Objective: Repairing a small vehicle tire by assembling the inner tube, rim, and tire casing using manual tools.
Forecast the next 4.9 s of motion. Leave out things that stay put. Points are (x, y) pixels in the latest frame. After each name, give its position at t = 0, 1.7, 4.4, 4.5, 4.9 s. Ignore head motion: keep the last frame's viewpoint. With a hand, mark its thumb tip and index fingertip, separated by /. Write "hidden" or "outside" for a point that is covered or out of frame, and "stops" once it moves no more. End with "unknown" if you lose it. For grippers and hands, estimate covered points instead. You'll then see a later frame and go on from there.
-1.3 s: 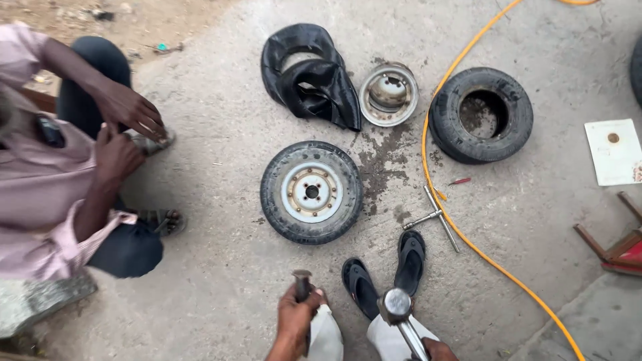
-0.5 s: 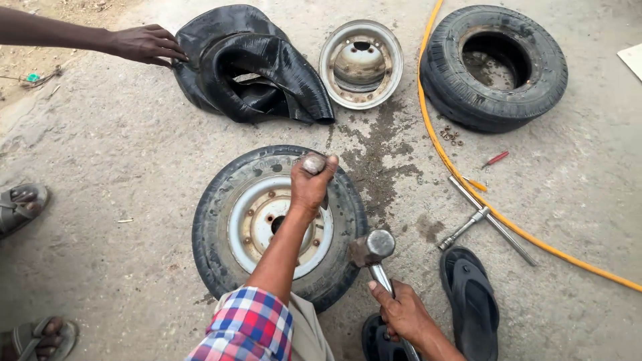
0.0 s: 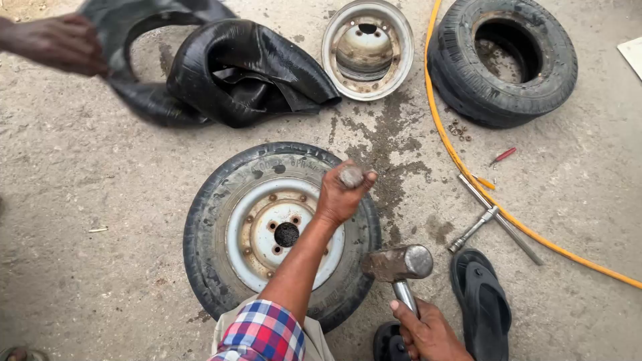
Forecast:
sledgehammer with steel handle: (403, 289) hidden hidden (438, 191) (369, 94)
dark steel chisel: (349, 183) (375, 178) (311, 125) (313, 122) (314, 120)
left hand: (376, 174)/(363, 184) (392, 170)/(374, 182) (324, 108)/(308, 123) (327, 109)/(310, 124) (321, 121)/(308, 118)

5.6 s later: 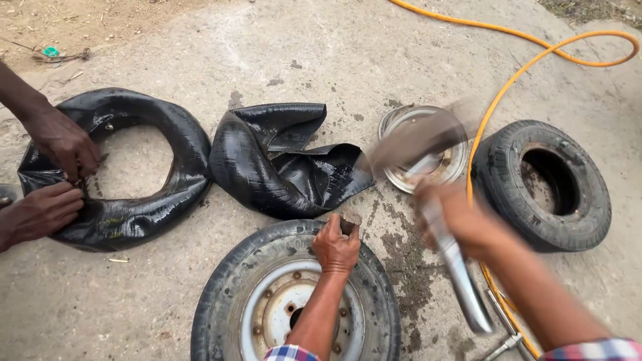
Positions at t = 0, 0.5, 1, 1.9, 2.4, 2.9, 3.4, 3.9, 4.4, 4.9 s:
sledgehammer with steel handle: (429, 191) (414, 323) (419, 334) (425, 331) (348, 169) (248, 174) (393, 277) outside outside outside
dark steel chisel: (348, 227) (351, 234) (313, 235) (227, 255) (248, 245) (236, 239) (241, 249) (250, 239) (263, 236) (255, 242)
left hand: (355, 228)/(342, 228) (357, 227)/(347, 229) (330, 220)/(324, 228) (240, 231)/(237, 245) (257, 224)/(251, 238) (245, 226)/(236, 236) (254, 233)/(245, 241) (265, 225)/(248, 231) (283, 241)/(267, 226) (271, 240)/(251, 224)
right hand: (431, 176)/(431, 201) (408, 328)/(412, 355) (419, 341)/outside (422, 338)/outside (324, 180)/(331, 210) (207, 201)/(246, 221) (368, 284)/(383, 280) outside outside outside

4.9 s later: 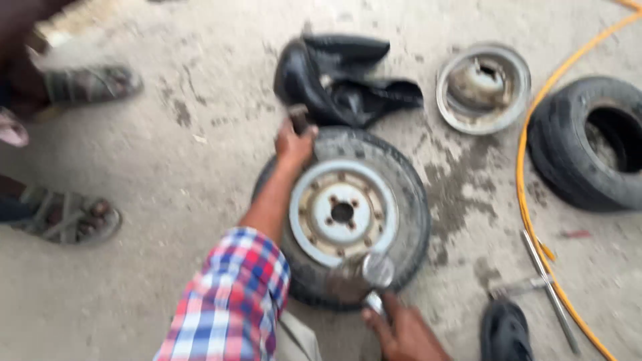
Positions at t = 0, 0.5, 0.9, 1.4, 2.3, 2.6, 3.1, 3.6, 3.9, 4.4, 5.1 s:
sledgehammer with steel handle: (371, 297) (428, 323) (417, 312) (531, 326) (500, 232) stops
dark steel chisel: (299, 122) (305, 125) (297, 115) (462, 260) (472, 249) stops
T-handle socket wrench: (544, 282) (544, 282) (544, 282) (544, 282) (543, 278) (533, 275) (531, 260) (555, 246) (590, 203) (421, 218) (421, 218)
left hand: (313, 122)/(297, 107) (321, 130)/(308, 118) (328, 116)/(318, 106) (482, 247)/(483, 247) (438, 266)/(395, 223) (431, 271)/(390, 223) (418, 319)/(375, 253) (418, 328)/(376, 268) (424, 328)/(380, 266) (421, 316)/(376, 257) (421, 316)/(379, 258)
right hand: (369, 313)/(377, 303) (412, 325)/(420, 315) (418, 318)/(426, 311) (517, 309)/(520, 319) (559, 286)/(558, 265) (545, 282)/(545, 255) (537, 272)/(545, 252) (572, 260)/(560, 251) (597, 222)/(586, 211) (415, 230)/(419, 227) (409, 230)/(415, 217)

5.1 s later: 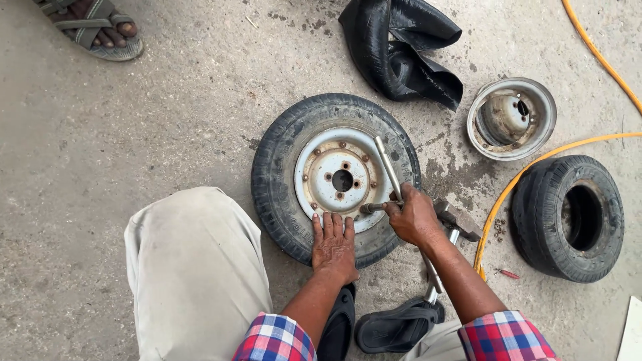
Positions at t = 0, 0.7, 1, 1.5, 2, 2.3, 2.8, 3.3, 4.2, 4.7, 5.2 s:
T-handle socket wrench: (399, 204) (393, 203) (392, 200) (385, 191) (402, 190) (395, 194) (389, 203) (407, 225) (426, 189) (393, 162) (393, 158)
left hand: (353, 278)/(346, 216) (353, 277)/(350, 219) (361, 258)/(348, 223) (321, 131)/(324, 87) (300, 152)/(283, 95) (299, 152)/(283, 96) (384, 200)/(413, 171) (396, 216)/(392, 206) (409, 204)/(397, 203) (398, 191)/(395, 188) (411, 114)/(403, 110)
right hand: (386, 206)/(396, 199) (383, 206)/(391, 201) (376, 208)/(390, 191) (369, 199)/(396, 176) (392, 202)/(410, 180) (442, 247)/(449, 219) (401, 234)/(410, 220) (427, 270)/(437, 276) (506, 139)/(483, 154) (380, 74)/(391, 87) (369, 181)/(396, 174)

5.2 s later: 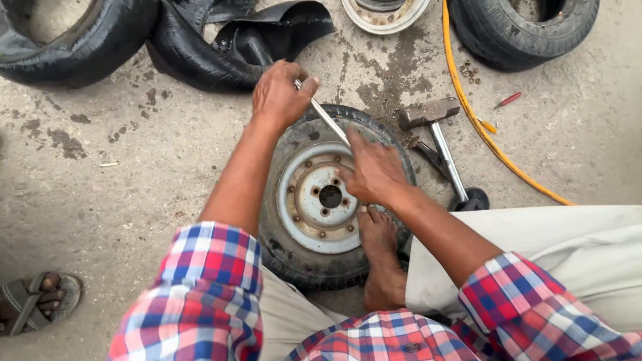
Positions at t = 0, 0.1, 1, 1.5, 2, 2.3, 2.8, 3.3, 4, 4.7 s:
T-handle socket wrench: (336, 128) (343, 144) (387, 184) (402, 184) (391, 180) (401, 174) (397, 179) (400, 171) (400, 190) (370, 190)
left hand: (308, 76)/(297, 74) (303, 83)/(290, 94) (376, 237)/(371, 231) (399, 188)/(398, 166) (387, 221)/(379, 233) (394, 206)/(392, 217) (455, 174)/(448, 174) (369, 238)/(373, 234) (372, 209)/(363, 183) (428, 258)/(427, 243)
right hand: (339, 171)/(352, 136) (356, 175)/(365, 163) (371, 177)/(395, 150) (391, 207)/(404, 166) (390, 138)/(375, 125) (418, 118)/(434, 87) (333, 232)/(324, 202) (397, 128)/(408, 128) (450, 187)/(442, 190) (366, 176)/(371, 167)

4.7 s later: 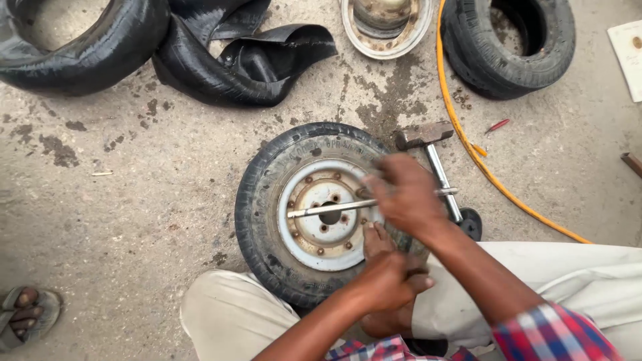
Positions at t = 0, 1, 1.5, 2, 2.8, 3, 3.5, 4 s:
T-handle socket wrench: (371, 203) (388, 185) (385, 182) (377, 158) (353, 163) (355, 154) (364, 165) (385, 167)
left hand: (428, 270)/(426, 256) (286, 238)/(281, 231) (213, 248)/(211, 245) (210, 245)/(209, 241) (297, 171)/(284, 132) (343, 151)/(349, 112) (345, 146)/(317, 126) (417, 227)/(405, 224)
right hand: (368, 189)/(372, 181) (408, 182)/(394, 152) (377, 201)/(373, 171) (362, 167)/(363, 144) (343, 175)/(337, 148) (348, 177)/(363, 136) (369, 215)/(374, 208) (349, 131)/(350, 127)

